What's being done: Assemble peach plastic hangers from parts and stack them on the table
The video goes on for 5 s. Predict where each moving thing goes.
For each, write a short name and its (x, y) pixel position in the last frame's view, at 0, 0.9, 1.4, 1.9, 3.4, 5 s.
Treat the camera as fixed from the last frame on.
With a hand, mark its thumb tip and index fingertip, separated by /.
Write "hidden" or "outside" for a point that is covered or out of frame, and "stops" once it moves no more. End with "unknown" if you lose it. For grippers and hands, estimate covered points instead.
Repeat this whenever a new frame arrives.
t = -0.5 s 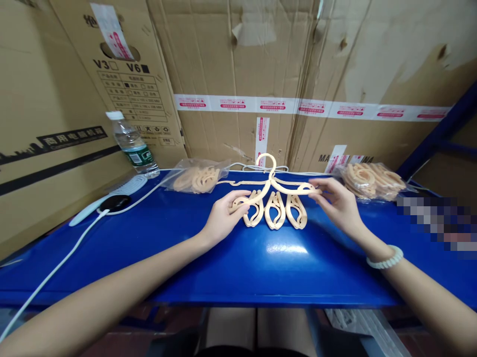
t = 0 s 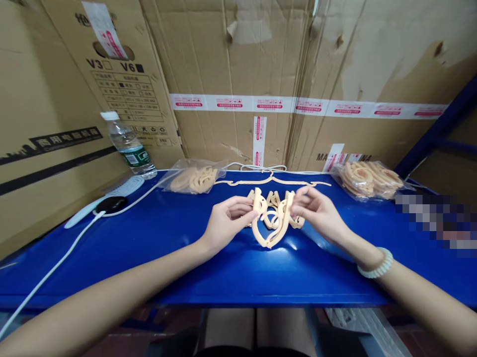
peach folding hanger: (271, 222) (290, 206) (316, 206) (313, 211) stops
peach folding hanger: (272, 178) (272, 178) (272, 178) (272, 178) (272, 178) (295, 161)
left hand: (260, 213)/(253, 202) (260, 216)/(260, 205) (256, 216)/(258, 211) (239, 195)/(238, 190) (236, 198)/(236, 196) (238, 193)/(236, 186)
right hand: (290, 208)/(294, 202) (297, 205)/(293, 197) (317, 203)/(311, 196) (323, 197)/(317, 196) (314, 190)/(309, 185) (342, 179)/(344, 181)

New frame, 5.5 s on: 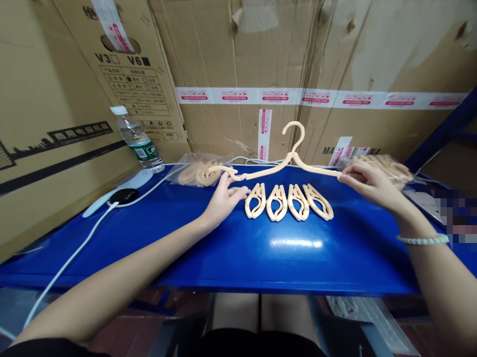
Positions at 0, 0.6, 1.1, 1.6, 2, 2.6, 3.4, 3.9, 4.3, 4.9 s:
peach folding hanger: (318, 202) (318, 202) (318, 202) (318, 202) (318, 202) (318, 202) (318, 202) (324, 208) (303, 190) (290, 174)
peach folding hanger: (291, 158) (277, 177) (278, 176) (282, 209) (274, 206) (273, 210) (341, 203) (342, 203) (322, 190) (308, 172)
peach folding hanger: (298, 202) (298, 202) (298, 202) (298, 202) (298, 202) (298, 202) (298, 202) (298, 202) (287, 192) (274, 176)
peach folding hanger: (277, 203) (277, 203) (277, 203) (277, 203) (277, 203) (277, 203) (277, 203) (279, 206) (266, 192) (257, 177)
peach folding hanger: (256, 201) (256, 201) (256, 201) (256, 201) hidden hidden (256, 201) (258, 202) (248, 190) (244, 180)
left hand: (247, 187)/(241, 170) (256, 196)/(260, 192) (254, 194)/(252, 184) (265, 203)/(257, 186) (266, 202)/(258, 192) (267, 205)/(263, 194) (261, 207)/(265, 197) (280, 232)/(282, 207) (278, 220)/(274, 196) (250, 178)/(254, 170)
right hand: (339, 175)/(342, 179) (330, 178)/(319, 178) (317, 187)/(313, 178) (307, 190)/(312, 182) (290, 212)/(278, 202) (290, 225)/(274, 215) (339, 199)/(341, 199) (319, 223)/(310, 196) (289, 212)/(282, 191) (285, 179)/(282, 169)

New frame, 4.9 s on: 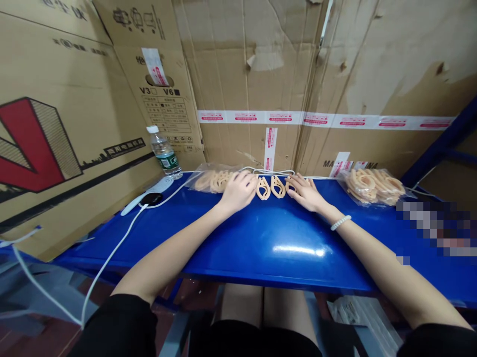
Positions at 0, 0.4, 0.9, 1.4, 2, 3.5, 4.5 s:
peach folding hanger: (291, 185) (292, 187) (292, 187) (292, 187) (292, 187) (336, 211) (274, 218)
peach folding hanger: (307, 183) (308, 188) (308, 190) (330, 205) (296, 226) (293, 209) (293, 209)
clear plastic bag: (210, 178) (216, 176) (279, 214) (281, 210) stops
left hand: (256, 188)/(260, 181) (232, 183)/(236, 177) (278, 238)/(280, 239) (291, 283)/(293, 245) (292, 287)/(297, 248) (294, 289)/(296, 252) (293, 292)/(293, 256)
right hand: (287, 190)/(284, 180) (318, 173)/(312, 170) (322, 198)/(301, 185) (343, 212)/(334, 209) (302, 243)/(294, 246) (352, 215)/(347, 209) (285, 237)/(277, 233)

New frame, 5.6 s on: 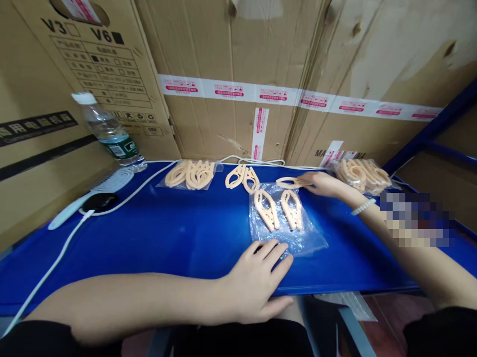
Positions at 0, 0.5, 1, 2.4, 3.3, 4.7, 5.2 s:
peach folding hanger: (291, 182) (348, 217) (293, 216) (293, 210) stops
peach folding hanger: (251, 179) (251, 179) (251, 179) (272, 174) (284, 242) (263, 206) (263, 206)
peach folding hanger: (236, 177) (236, 177) (236, 177) (236, 177) (236, 177) hidden (305, 187)
clear plastic bag: (285, 220) (285, 220) (285, 220) (294, 227) (291, 223) (289, 230) (286, 228)
left hand: (295, 303)/(294, 258) (294, 303)/(294, 260) (295, 303)/(296, 263) (270, 237)/(270, 230) (264, 221)/(263, 230) (271, 238)/(277, 226) (267, 235)/(277, 239)
right hand: (303, 185)/(295, 183) (381, 223)/(376, 218) (301, 242)/(298, 245) (284, 177)/(279, 174) (297, 270)/(284, 264) unknown

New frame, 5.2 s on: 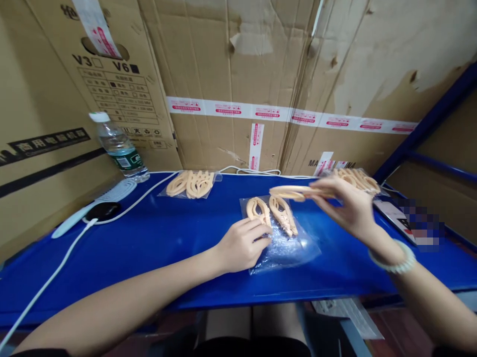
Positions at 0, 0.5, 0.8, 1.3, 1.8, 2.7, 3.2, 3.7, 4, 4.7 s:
peach folding hanger: (294, 192) (282, 228) (282, 214) (282, 214) hidden hidden hidden hidden hidden hidden
clear plastic bag: (280, 232) (273, 227) (281, 230) (281, 230) (282, 261) (273, 256) (270, 257) (268, 278) (257, 291) (186, 175)
left hand: (263, 239)/(272, 243) (261, 233)/(279, 228) (257, 227)/(274, 226) (252, 253)/(257, 255) (239, 279)/(244, 292) (245, 266)/(246, 267) (253, 300)/(253, 294) (232, 314)/(241, 316) (208, 323)/(215, 322) (157, 148)/(164, 149)
right hand: (312, 195)/(306, 189) (284, 250)/(279, 250) (316, 242)/(299, 232) (314, 241)/(306, 242) (327, 277)/(334, 297) (307, 258)/(309, 262) (302, 282)/(298, 267) (320, 306)/(305, 299) (316, 316)/(297, 307) (215, 157)/(212, 160)

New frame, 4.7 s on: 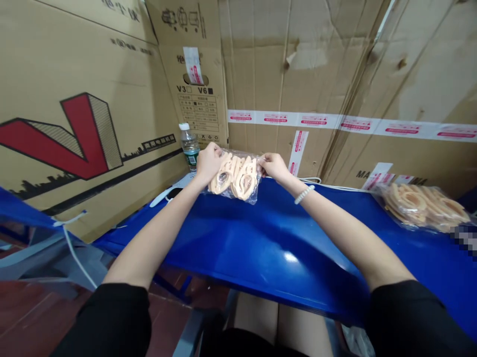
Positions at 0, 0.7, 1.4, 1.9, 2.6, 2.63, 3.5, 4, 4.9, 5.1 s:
clear bag of folded peach hangers: (423, 205) (423, 205) (423, 205) (423, 205) (434, 212) (432, 213) (415, 208) (409, 197) (300, 218) (300, 232)
left hand: (217, 153)/(221, 154) (229, 161)/(228, 161) (302, 234)/(301, 233) (299, 235)/(299, 237) (327, 229)/(330, 225) (334, 228)/(336, 223) (403, 204)/(397, 206) (392, 195)/(389, 196) (289, 216)/(300, 209) (282, 237)/(300, 227)
right hand: (260, 163)/(257, 166) (260, 172)/(262, 172) (319, 219)/(324, 222) (320, 221)/(330, 227) (389, 195)/(381, 195) (396, 196)/(387, 194) (434, 209)/(442, 213) (420, 205)/(435, 199) (333, 207)/(331, 196) (346, 209)/(340, 201)

